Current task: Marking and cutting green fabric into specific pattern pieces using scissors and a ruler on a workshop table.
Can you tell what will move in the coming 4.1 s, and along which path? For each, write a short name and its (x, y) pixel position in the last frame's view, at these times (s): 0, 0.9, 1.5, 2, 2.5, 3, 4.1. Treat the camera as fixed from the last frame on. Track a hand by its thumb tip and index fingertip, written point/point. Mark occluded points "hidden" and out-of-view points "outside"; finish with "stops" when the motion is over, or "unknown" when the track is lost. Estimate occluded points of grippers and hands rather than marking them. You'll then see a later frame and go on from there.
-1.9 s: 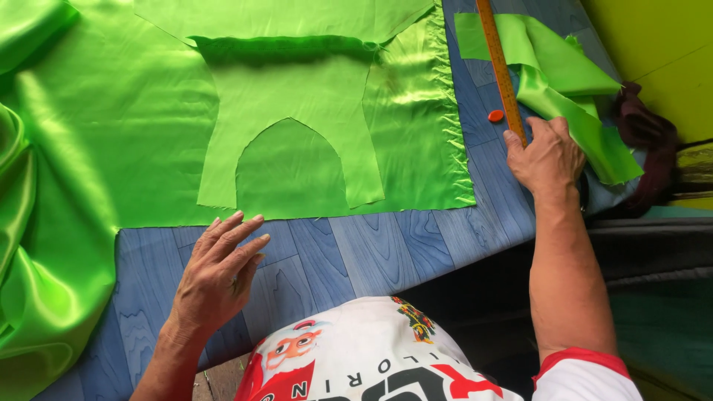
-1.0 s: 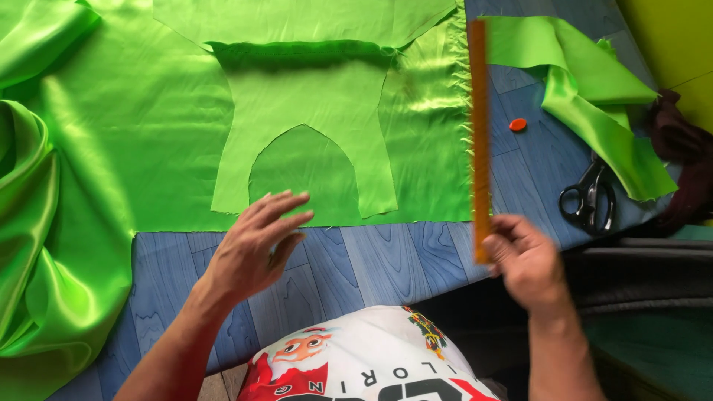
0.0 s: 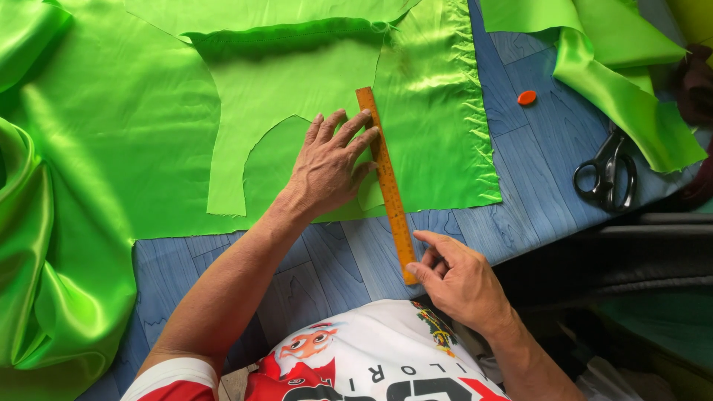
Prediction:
left hand: (375, 166)/(377, 130) (375, 157)/(374, 125) (378, 162)/(376, 126) (376, 160)/(376, 125) (379, 165)/(379, 127) (378, 165)/(378, 125) (386, 176)/(379, 126)
right hand: (411, 264)/(416, 237) (409, 284)/(415, 242) (407, 284)/(415, 247) (405, 293)/(409, 254) (407, 294)/(411, 254) (406, 290)/(411, 254) (414, 293)/(409, 252)

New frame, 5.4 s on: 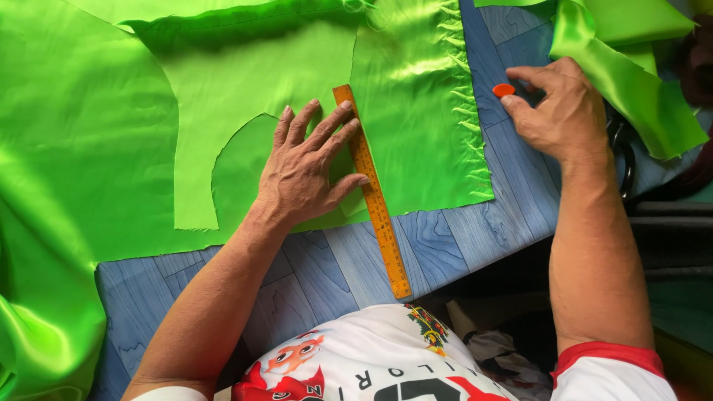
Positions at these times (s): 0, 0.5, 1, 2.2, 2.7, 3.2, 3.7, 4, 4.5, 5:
orange tailor's chalk: (504, 90) (444, 95) (360, 90) (405, 218) (446, 243) (512, 176) (557, 167) (556, 147) (541, 126) (541, 126)
left hand: (367, 178)/(356, 121) (369, 179)/(355, 121) (370, 180)/(356, 119) (368, 180)/(355, 117) (365, 173)/(354, 113) (357, 165)/(345, 118) (355, 164)/(346, 118) (356, 166)/(347, 121) (251, 195)/(243, 179) (132, 274)/(116, 264)
right hand: (506, 100)/(509, 73) (441, 101)/(444, 93) (359, 88)/(363, 83) (409, 224)/(404, 220) (455, 249)/(444, 235) (510, 182)/(513, 170) (554, 173)/(555, 161) (552, 153)/(554, 141) (462, 205)/(466, 188) (459, 202)/(456, 198)

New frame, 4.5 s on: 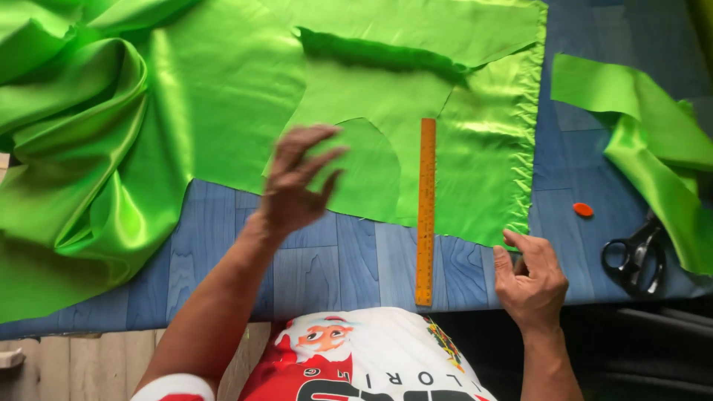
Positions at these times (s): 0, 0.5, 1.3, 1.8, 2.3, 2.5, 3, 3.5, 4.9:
left hand: (341, 167)/(346, 149) (214, 200)/(209, 186) (222, 201)/(216, 188) stops
right hand: (499, 245)/(508, 230) (497, 242)/(496, 236) (492, 240)/(489, 237) (496, 241)/(495, 237) (501, 243)/(498, 241) (501, 242)/(498, 240) (502, 244)/(503, 240) (503, 244)/(503, 241) (499, 243)/(496, 239)

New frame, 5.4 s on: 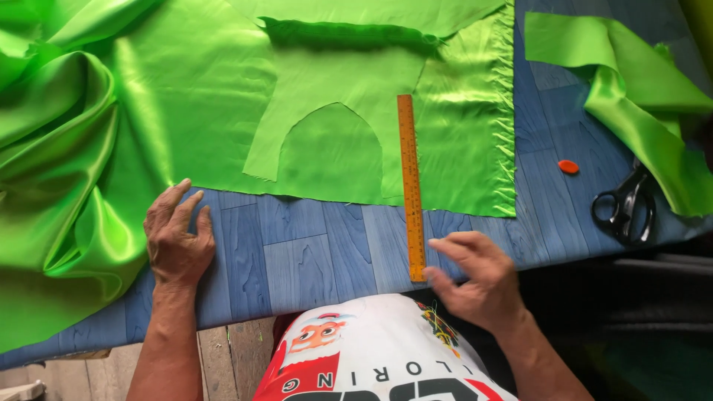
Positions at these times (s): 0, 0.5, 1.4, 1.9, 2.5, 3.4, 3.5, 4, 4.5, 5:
orange ruler: (411, 188) (411, 193) (414, 192) (419, 229) (633, 56) (558, 92) (558, 92) (558, 92) (558, 92) hidden
black tailor's scissors: (627, 206) (627, 206) (627, 206) (627, 206) (627, 206) (642, 212) (644, 204) (544, 260) (253, 308) (215, 275)
left hand: (205, 205)/(202, 194) (205, 206)/(203, 192) (203, 206)/(202, 193) (205, 206)/(203, 193) (203, 205)/(201, 192) (208, 208)/(205, 197) (208, 206)/(207, 193) (207, 180)/(213, 166) (208, 197)/(220, 180) (214, 190)/(221, 181)
right hand: (427, 266)/(430, 242) (415, 283)/(420, 272) (419, 279)/(425, 253) (465, 310)/(468, 289) (621, 144)/(633, 145) (625, 218)/(642, 221) (628, 215)/(634, 214) (512, 335)/(513, 312) (255, 369)/(250, 375) (196, 335)/(199, 336)

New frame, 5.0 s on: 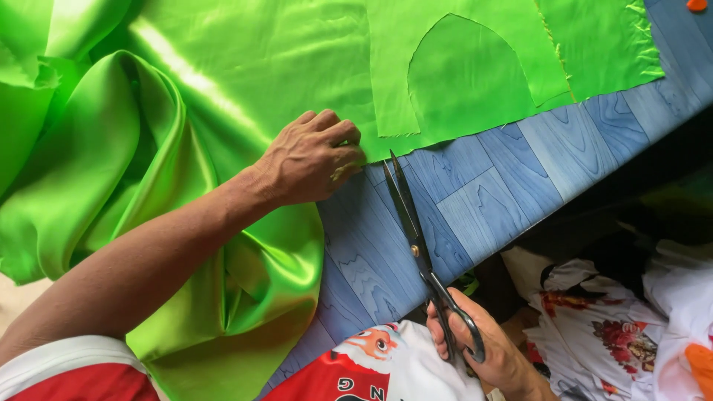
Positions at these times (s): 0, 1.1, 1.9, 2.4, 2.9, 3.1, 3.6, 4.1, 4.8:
black tailor's scissors: (418, 254) (392, 218) (384, 200) (377, 190) (372, 171) (371, 158) (368, 148) (362, 128) (365, 111)
left hand: (357, 171)/(361, 159) (360, 147)/(358, 150) (355, 147)/(358, 154) (355, 154)/(353, 160) (353, 158)/(351, 163) (354, 156)/(353, 162) (353, 158)/(352, 162) (353, 160)/(349, 165) (348, 155)/(343, 163)
right hand: (450, 314)/(428, 316) (411, 284)/(396, 285) (401, 259)/(386, 271) (392, 250)/(382, 263) (389, 228)/(379, 242) (395, 214)/(377, 228) (389, 203)/(376, 219) (389, 185)/(374, 202) (399, 161)/(375, 178)

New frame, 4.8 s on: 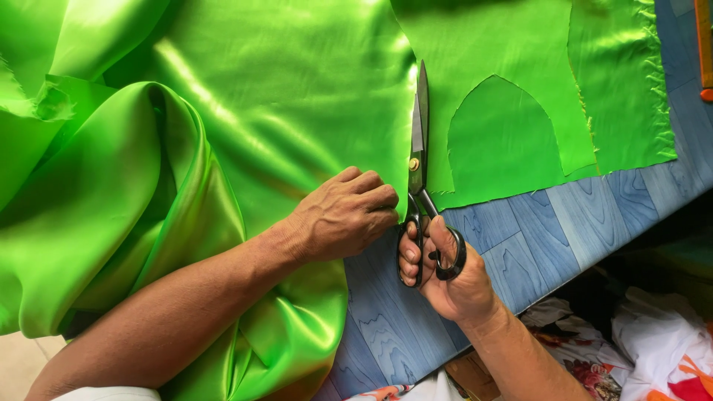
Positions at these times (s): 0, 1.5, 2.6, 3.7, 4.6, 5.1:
black tailor's scissors: (417, 169) (419, 161) (462, 145) (455, 108) (445, 83) (437, 73)
left hand: (393, 213)/(384, 219) (393, 216)/(383, 221) (424, 132)/(439, 97) (418, 140)/(427, 100) (419, 137)/(431, 93) (418, 136)/(430, 94)
right hand: (438, 219)/(410, 233) (439, 210)/(415, 226) (496, 179)/(476, 206) (498, 146)/(482, 171) (484, 119)/(473, 144) (475, 108)/(467, 135)

